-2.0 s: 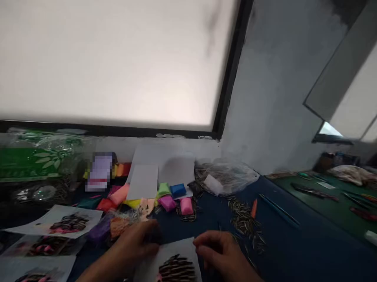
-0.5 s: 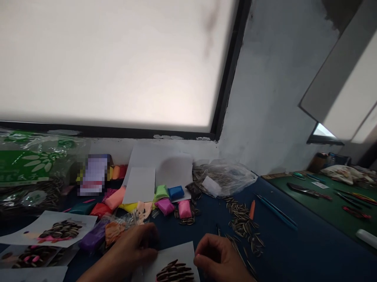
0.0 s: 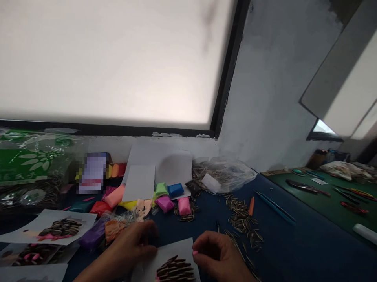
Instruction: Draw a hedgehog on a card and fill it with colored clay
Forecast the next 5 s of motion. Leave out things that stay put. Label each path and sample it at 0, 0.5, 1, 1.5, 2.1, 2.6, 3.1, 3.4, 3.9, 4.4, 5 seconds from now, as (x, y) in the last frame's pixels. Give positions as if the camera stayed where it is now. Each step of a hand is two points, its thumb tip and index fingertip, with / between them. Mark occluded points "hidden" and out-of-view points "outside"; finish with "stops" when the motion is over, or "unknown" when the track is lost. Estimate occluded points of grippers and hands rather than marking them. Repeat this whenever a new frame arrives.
small clear plastic bag of pink clay: hidden hidden hidden hidden outside (131, 264) (139, 267) (139, 266) (142, 265) (143, 267) (144, 268)
small piece of pink clay: (195, 253) (189, 262) (183, 255) (190, 262) (198, 248) hidden hidden hidden (186, 253) (186, 256) (180, 258)
left hand: (151, 250)/(156, 240) (183, 268)/(180, 260) (186, 253)/(183, 274) (197, 258)/(186, 273) (182, 242)/(183, 244) (156, 229)/(156, 235) (164, 226)/(154, 240) (162, 222)/(150, 240) (161, 224)/(158, 241) (162, 224)/(157, 242) (164, 227)/(159, 243)
right hand: (188, 255)/(191, 254) (181, 271)/(189, 270) (183, 259)/(178, 262) (191, 262)/(187, 268) (197, 253)/(195, 250) (184, 272)/(186, 271) (189, 257)/(196, 276) (188, 254)/(195, 270) (185, 256)/(185, 260) (182, 257)/(184, 260) (182, 254)/(179, 258)

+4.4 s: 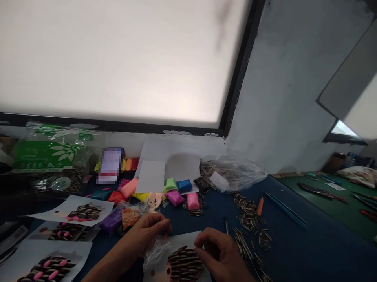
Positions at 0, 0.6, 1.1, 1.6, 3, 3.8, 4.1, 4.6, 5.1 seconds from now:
small clear plastic bag of pink clay: (156, 253) (156, 254) (156, 253) (156, 253) (156, 255) (156, 260) (156, 260) (167, 265) (180, 265)
small piece of pink clay: (196, 248) (190, 249) (185, 249) (179, 251) (183, 252) (181, 253) (180, 252) hidden hidden
left hand: (172, 216)/(168, 232) (175, 218)/(169, 234) (175, 218)/(169, 234) (175, 218)/(169, 233) (176, 218)/(169, 233) (178, 224)/(171, 234) (177, 228)/(173, 233) (186, 227)/(189, 223) (193, 216)/(191, 226)
right hand: (192, 248)/(193, 251) (192, 245)/(189, 249) (186, 250)/(184, 257) (184, 249)/(179, 256) (193, 253)/(186, 257) (194, 263)/(179, 258) (194, 262)/(178, 258) (194, 243)/(187, 236) (196, 239)/(199, 249)

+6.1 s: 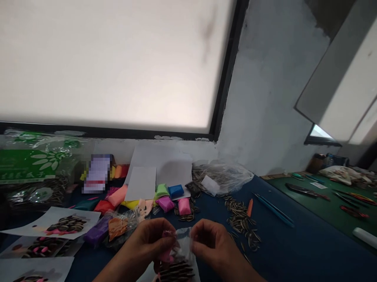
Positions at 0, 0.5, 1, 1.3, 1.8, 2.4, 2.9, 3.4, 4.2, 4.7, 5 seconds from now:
small clear plastic bag of pink clay: (176, 247) (179, 244) (179, 237) (178, 250) (177, 257) (178, 261) (178, 257) (177, 244) (176, 250) (179, 247) (181, 250)
left hand: (181, 233)/(175, 237) (184, 237)/(178, 235) (182, 236)/(177, 230) (186, 248)/(188, 246) (190, 242)/(194, 251) outside/(193, 226) (180, 268)/(195, 225) (188, 251)/(189, 223) (181, 267)/(188, 233) (186, 243)/(178, 246) (184, 242)/(177, 251)
right hand: (187, 246)/(190, 241) (195, 240)/(202, 234) (194, 236)/(184, 241) (191, 244)/(184, 246) (186, 249)/(183, 254) (188, 256)/(180, 256) (188, 258)/(185, 262) (185, 246)/(180, 250) (186, 247)/(184, 241) (187, 243)/(177, 248) (201, 232)/(181, 245)

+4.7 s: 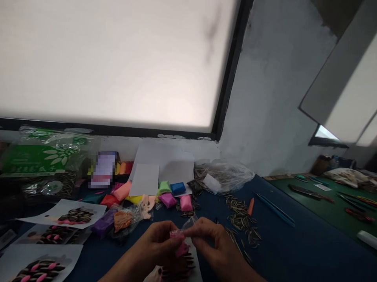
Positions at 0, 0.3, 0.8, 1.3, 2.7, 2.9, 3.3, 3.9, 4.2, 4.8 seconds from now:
small clear plastic bag of pink clay: (181, 240) (182, 243) (184, 242) (183, 241) (183, 244) (181, 242) (180, 247) (184, 237) (184, 238) (184, 242)
left hand: (188, 236)/(180, 240) (186, 236)/(179, 245) (189, 238)/(182, 248) (187, 253)/(183, 233) (189, 242)/(178, 240) (188, 242)/(179, 240) (186, 234)/(179, 240) (189, 243)/(180, 230) (188, 238)/(180, 236) (189, 242)/(180, 238)
right hand: (188, 236)/(179, 240) (202, 226)/(183, 239) (195, 239)/(185, 243) (191, 240)/(186, 237) (184, 249)/(185, 252) (188, 242)/(187, 246) (188, 237)/(183, 246) (188, 230)/(188, 241) (187, 239)/(189, 246) (180, 244)/(182, 253)

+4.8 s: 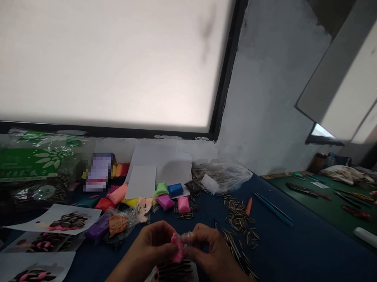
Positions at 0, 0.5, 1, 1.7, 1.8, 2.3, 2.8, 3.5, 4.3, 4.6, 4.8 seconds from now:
small clear plastic bag of pink clay: (180, 246) (177, 247) (178, 244) (177, 245) (177, 243) (178, 243) (174, 246) (151, 232) (143, 227) stops
small piece of pink clay: hidden hidden hidden hidden hidden hidden hidden (190, 230) (185, 238) stops
left hand: (185, 246)/(176, 243) (186, 243)/(176, 243) (184, 241)/(176, 241) (184, 237)/(176, 238) (184, 239)/(178, 238) (187, 240)/(175, 238) (183, 232)/(173, 238) (156, 213)/(154, 224) (183, 224)/(182, 254) (189, 233)/(186, 254) (187, 231)/(180, 249)
right hand: (175, 248)/(179, 258) (177, 248)/(178, 259) (182, 241)/(183, 254) (180, 243)/(175, 251) (181, 241)/(177, 251) (182, 243)/(181, 253) (181, 242)/(182, 250) (189, 224)/(183, 225) (185, 237)/(183, 240) (182, 245)/(180, 242) (182, 252)/(177, 238)

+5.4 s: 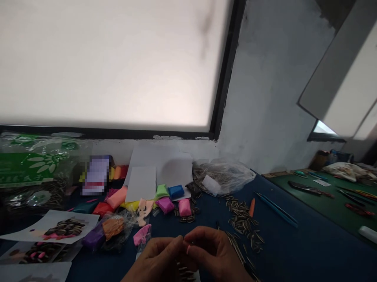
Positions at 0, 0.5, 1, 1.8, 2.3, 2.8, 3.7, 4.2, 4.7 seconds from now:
left hand: (191, 237)/(195, 268) (194, 245)/(194, 262) (190, 245)/(191, 261) (198, 250)/(189, 264) (181, 241)/(182, 239) (164, 228)/(167, 227) (158, 221)/(157, 221) (159, 221)/(157, 220) (158, 213)/(153, 225)
right hand: (184, 248)/(183, 244) (187, 248)/(184, 251) (187, 248)/(185, 256) (194, 256)/(188, 263) (198, 249)/(193, 253) (188, 250)/(185, 253) (183, 247)/(192, 260) (189, 238)/(193, 247) (187, 241)/(192, 256)

